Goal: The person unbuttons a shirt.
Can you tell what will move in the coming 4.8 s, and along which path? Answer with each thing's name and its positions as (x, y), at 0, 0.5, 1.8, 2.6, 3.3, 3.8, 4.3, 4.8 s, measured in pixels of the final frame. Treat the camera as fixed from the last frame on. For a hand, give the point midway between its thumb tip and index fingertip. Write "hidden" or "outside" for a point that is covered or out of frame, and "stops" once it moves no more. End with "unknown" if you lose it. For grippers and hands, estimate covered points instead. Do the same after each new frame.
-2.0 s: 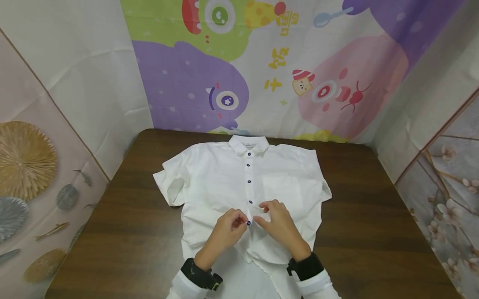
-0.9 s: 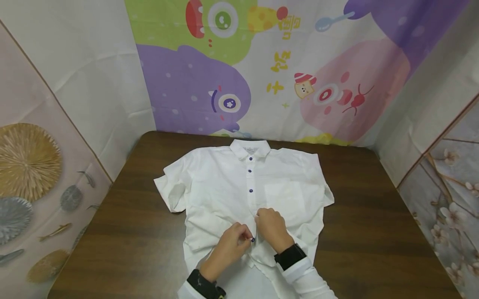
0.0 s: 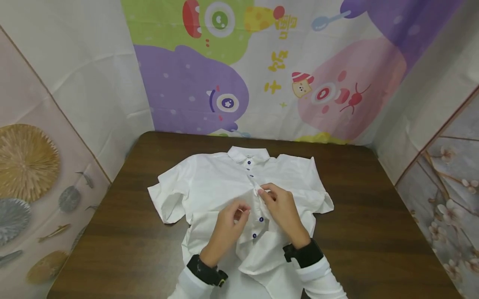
left hand: (247, 207) (255, 188) (249, 189) (242, 197) (234, 215) (234, 221) (234, 223) (237, 220)
right hand: (255, 188) (256, 186) (259, 187) (266, 194) (275, 213) (272, 211) (248, 206) (248, 204)

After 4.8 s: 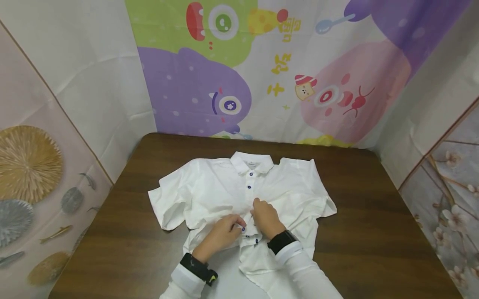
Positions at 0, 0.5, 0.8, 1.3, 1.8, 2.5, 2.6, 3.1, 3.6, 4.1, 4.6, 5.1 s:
left hand: (239, 223) (248, 195) (253, 185) (259, 178) (258, 177) (259, 179) (258, 180) (251, 186) (244, 209) (244, 223) (242, 229) (243, 215)
right hand: (250, 207) (254, 195) (257, 185) (265, 176) (264, 176) (267, 176) (268, 176) (270, 181) (270, 211) (248, 205) (250, 209) (253, 196)

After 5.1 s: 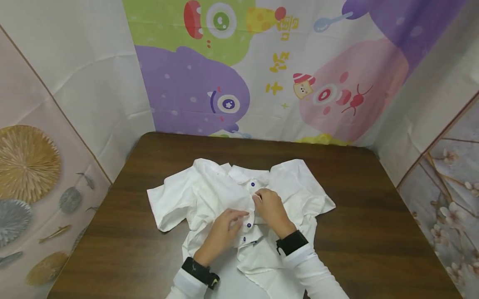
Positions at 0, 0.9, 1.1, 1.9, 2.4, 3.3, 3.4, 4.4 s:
left hand: (242, 214) (255, 175) (254, 175) (253, 177) (253, 178) (240, 190) (240, 193) (241, 217)
right hand: (251, 194) (261, 173) (260, 173) (259, 174) (260, 178) (269, 193) (269, 198) (251, 207)

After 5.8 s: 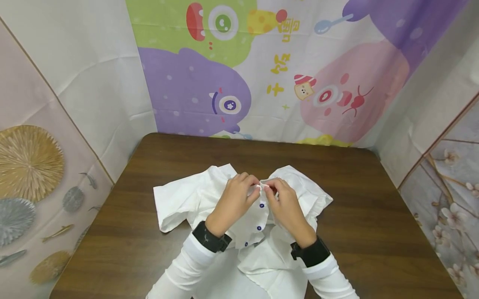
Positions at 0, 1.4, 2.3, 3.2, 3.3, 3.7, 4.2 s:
left hand: (254, 186) (255, 190) (239, 218) (236, 209) (235, 214) (227, 209) (227, 172)
right hand: (261, 185) (261, 187) (271, 222) (260, 204) (261, 207) (266, 211) (280, 167)

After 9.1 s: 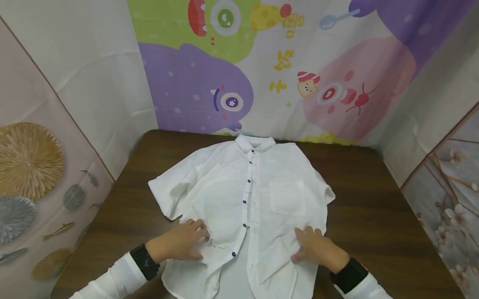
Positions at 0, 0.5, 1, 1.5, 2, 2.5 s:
left hand: (204, 242) (206, 229) (195, 235) (196, 236) (181, 244) unknown
right hand: (289, 242) (287, 230) (223, 252) (221, 250) (229, 243) unknown

